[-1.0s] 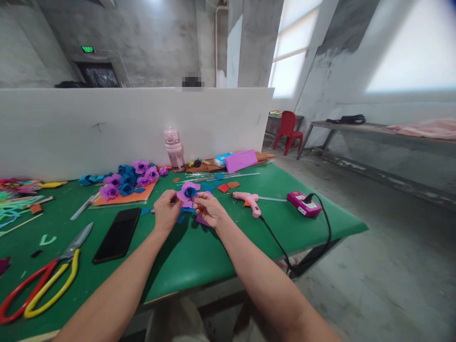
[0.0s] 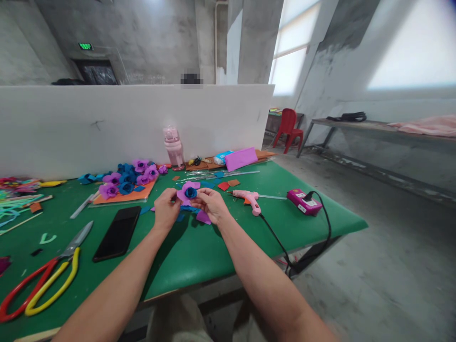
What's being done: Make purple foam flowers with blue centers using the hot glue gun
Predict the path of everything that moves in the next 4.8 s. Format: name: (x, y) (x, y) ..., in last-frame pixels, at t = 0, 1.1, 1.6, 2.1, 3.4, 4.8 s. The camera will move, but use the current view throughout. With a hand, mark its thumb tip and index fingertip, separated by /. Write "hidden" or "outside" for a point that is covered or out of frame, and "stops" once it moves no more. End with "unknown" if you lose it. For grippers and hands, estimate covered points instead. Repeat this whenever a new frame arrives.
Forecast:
right hand: (193, 191)/(197, 193) (193, 191)/(196, 195) (196, 191)/(198, 194) (187, 196)/(188, 201) (188, 196)/(189, 201) (193, 193)/(195, 194)

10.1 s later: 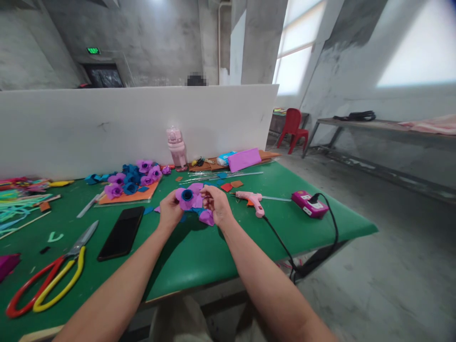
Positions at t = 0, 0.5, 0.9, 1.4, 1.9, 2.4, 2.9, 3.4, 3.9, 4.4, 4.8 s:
purple foam flower with blue center: (189, 197) (190, 198) (191, 200) (189, 197) (190, 197) (190, 198) (191, 200) (193, 203) (195, 207) (196, 204) (195, 203)
left hand: (190, 199)/(189, 196) (189, 199)/(189, 197) (189, 202)/(191, 199) (186, 201)/(189, 203) (190, 201)/(191, 202) (190, 201)/(192, 202) (190, 203)/(194, 204) (192, 203)/(196, 202) (193, 205)/(195, 208) (192, 205)/(194, 207) (193, 205)/(196, 205)
right hand: (204, 186)/(201, 192) (204, 185)/(200, 191) (203, 185)/(195, 192) (202, 187)/(197, 193) (197, 190)/(197, 195) (200, 187)/(198, 196) (210, 181)/(195, 195) (211, 180)/(197, 193) (208, 181)/(197, 198) stops

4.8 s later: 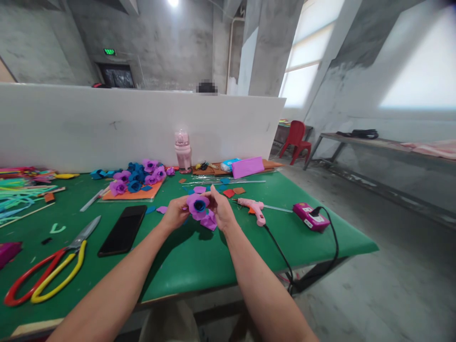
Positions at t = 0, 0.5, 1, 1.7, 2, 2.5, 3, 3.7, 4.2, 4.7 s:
purple foam flower with blue center: (199, 206) (194, 199) (190, 194) (191, 198) stops
left hand: (196, 208)/(200, 208) (188, 206)/(194, 206) (190, 200)/(191, 201) (187, 203)/(186, 206) (190, 203)/(188, 207) (192, 203)/(191, 205) (193, 202)/(192, 203) (192, 202)/(193, 202) stops
right hand: (211, 187)/(201, 198) (213, 186)/(205, 192) (209, 189)/(203, 198) (202, 193)/(202, 199) (201, 194)/(202, 200) (203, 193)/(204, 202) (200, 197)/(202, 203) (201, 196)/(206, 202) (197, 202)/(202, 205) (197, 203)/(204, 207)

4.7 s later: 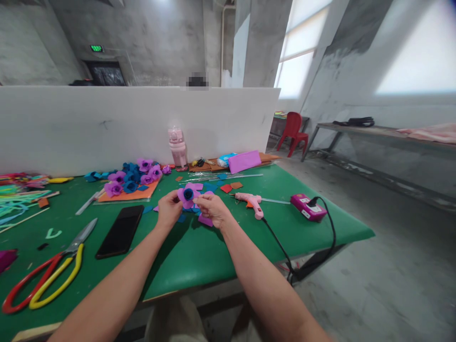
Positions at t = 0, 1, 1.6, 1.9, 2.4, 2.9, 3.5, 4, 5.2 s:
purple foam flower with blue center: (189, 195) (190, 194) (187, 196) (187, 196) (187, 196) (178, 192) (187, 179) stops
left hand: (187, 199)/(189, 196) (187, 200)/(188, 196) (190, 201)/(188, 203) (191, 201)/(190, 201) (189, 200)/(189, 202) (189, 199)/(189, 199) (186, 191)/(190, 196) (187, 196)/(181, 203) (139, 220)/(127, 212)
right hand: (193, 200)/(200, 203) (194, 201)/(200, 202) (192, 199)/(198, 204) (194, 199)/(199, 202) (201, 191)/(202, 200) (193, 203)/(189, 199) (197, 198)/(196, 200) stops

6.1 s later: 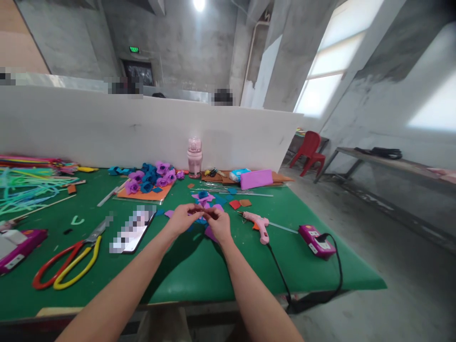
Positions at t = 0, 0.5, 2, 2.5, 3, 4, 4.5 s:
right hand: (203, 213)/(202, 213) (202, 213)/(201, 208) (207, 209)/(206, 209) stops

